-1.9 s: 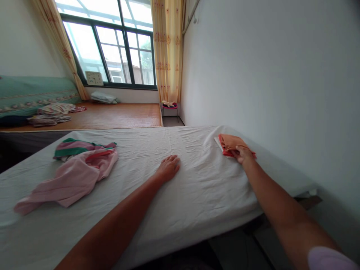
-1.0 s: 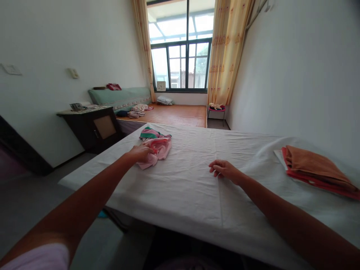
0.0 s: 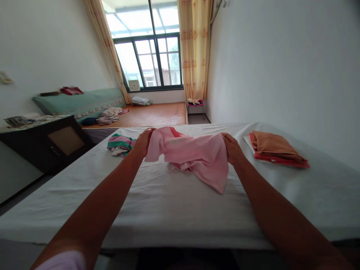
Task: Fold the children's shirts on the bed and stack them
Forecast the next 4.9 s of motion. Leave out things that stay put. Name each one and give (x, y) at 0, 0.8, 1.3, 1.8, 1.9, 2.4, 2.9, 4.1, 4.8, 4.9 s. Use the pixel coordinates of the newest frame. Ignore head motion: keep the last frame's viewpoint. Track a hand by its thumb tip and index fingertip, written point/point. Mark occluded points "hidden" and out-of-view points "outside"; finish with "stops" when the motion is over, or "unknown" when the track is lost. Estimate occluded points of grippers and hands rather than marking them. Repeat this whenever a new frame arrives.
pink T-shirt with coral collar: (190, 153) (185, 162) (175, 151) (180, 152) (179, 155) (186, 169) (182, 163) (179, 123) (176, 164) (175, 164)
right hand: (220, 137)/(219, 136) (214, 152)/(213, 151) (200, 152)/(193, 147) (216, 154)/(211, 153) (220, 155)/(217, 155) (226, 155)/(223, 155) (190, 177)/(193, 182) (214, 92)/(217, 95) (222, 179)/(221, 177) (221, 178)/(219, 177)

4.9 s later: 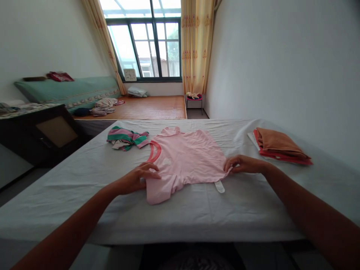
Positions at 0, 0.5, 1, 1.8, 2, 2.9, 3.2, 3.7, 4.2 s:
pink T-shirt with coral collar: (184, 160) (184, 147) (185, 150) (184, 151) (184, 151) (185, 155) stops
left hand: (152, 184)/(158, 181) (158, 142)/(158, 144) (153, 161)/(156, 156) (160, 149)/(159, 149) (158, 138)/(158, 138) unknown
right hand: (231, 175)/(227, 173) (216, 142)/(216, 140) (219, 156)/(220, 157) (212, 150)/(212, 145) (212, 135)/(210, 131) (218, 141)/(217, 141) (223, 148)/(217, 150) (207, 141)/(207, 140) (208, 138)/(205, 136)

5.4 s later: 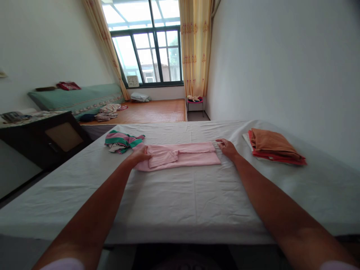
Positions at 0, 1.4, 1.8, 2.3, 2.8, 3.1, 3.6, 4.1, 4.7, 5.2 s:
pink T-shirt with coral collar: (179, 156) (199, 153) (199, 153) (199, 154) (200, 157) (202, 154) (231, 116) (273, 141) (270, 143) (270, 143)
left hand: (151, 155)/(149, 149) (195, 158)/(191, 148) (193, 159)/(189, 149) (190, 146)/(187, 143) (189, 153)/(195, 148) (177, 145)/(179, 142) (177, 149)/(179, 145) (178, 150)/(180, 146) (148, 145)/(153, 140) (121, 147)/(122, 147)
right hand: (219, 145)/(216, 141) (201, 151)/(201, 145) (209, 148)/(212, 140) (209, 149)/(208, 139) (208, 150)/(204, 143) (210, 149)/(209, 148) (243, 114)/(243, 113) (295, 146)/(311, 142) (190, 154)/(185, 151) (186, 158)/(181, 156)

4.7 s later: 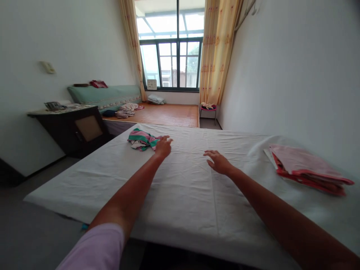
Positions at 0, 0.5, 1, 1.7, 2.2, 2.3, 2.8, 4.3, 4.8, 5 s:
green and pink striped shirt: (143, 140) (144, 139) (191, 155) (182, 160) (206, 162) (206, 161) (213, 164) (204, 144) (198, 134) (196, 101)
left hand: (168, 146)/(172, 141) (143, 144)/(143, 144) (180, 144)/(180, 144) (192, 156)/(192, 156) (177, 153)/(179, 146) (180, 157)/(183, 147) (178, 151)/(180, 147) (159, 136)/(162, 138) (156, 111)/(156, 111) (139, 90)/(140, 90)
right hand: (209, 161)/(203, 156) (204, 164)/(199, 161) (203, 158)/(203, 150) (198, 163)/(196, 153) (228, 146)/(226, 142) (226, 147)/(223, 143) (233, 141)/(230, 139) (253, 137)/(252, 127) (238, 111)/(242, 107) (243, 92)/(249, 86)

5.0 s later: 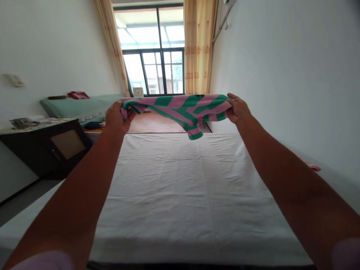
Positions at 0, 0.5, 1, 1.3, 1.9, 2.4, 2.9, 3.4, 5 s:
green and pink striped shirt: (183, 110) (189, 169) (190, 167) (193, 171) (196, 158) (196, 161) (194, 166) (194, 166) (197, 166)
left hand: (124, 103)/(126, 103) (147, 191)/(149, 193) (152, 192)/(159, 190) (151, 192)/(157, 191) (168, 152)/(167, 154) (165, 166)/(168, 166) (164, 170)/(169, 166) (172, 166)/(175, 166) (173, 167)/(173, 161)
right hand: (224, 99)/(228, 94) (224, 153)/(228, 148) (232, 185)/(222, 182) (240, 190)/(234, 189) (225, 157)/(226, 157) (227, 161)/(226, 151) (229, 169)/(229, 158) (226, 162)/(224, 156) (216, 154)/(216, 150)

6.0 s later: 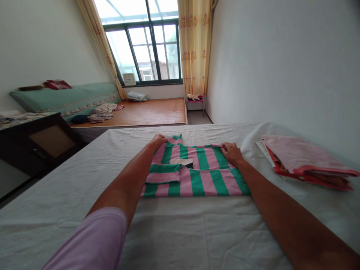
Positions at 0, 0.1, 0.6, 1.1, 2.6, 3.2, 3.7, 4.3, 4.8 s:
green and pink striped shirt: (194, 170) (194, 168) (191, 179) (192, 179) (190, 179) (193, 178) (191, 177) (195, 176) (185, 178)
left hand: (171, 141)/(168, 141) (171, 139)/(169, 140) (150, 181)/(159, 169) (155, 173)/(156, 176) (151, 167)/(153, 159) (162, 176)/(165, 165) (158, 174)/(156, 162) (157, 174)/(155, 162) (149, 169)/(153, 164)
right hand: (222, 148)/(221, 147) (222, 146)/(221, 145) (231, 171)/(222, 165) (231, 171)/(228, 172) (176, 165)/(176, 158) (161, 186)/(165, 169) (178, 180)/(182, 165) (231, 169)/(238, 164) (216, 166)/(222, 168)

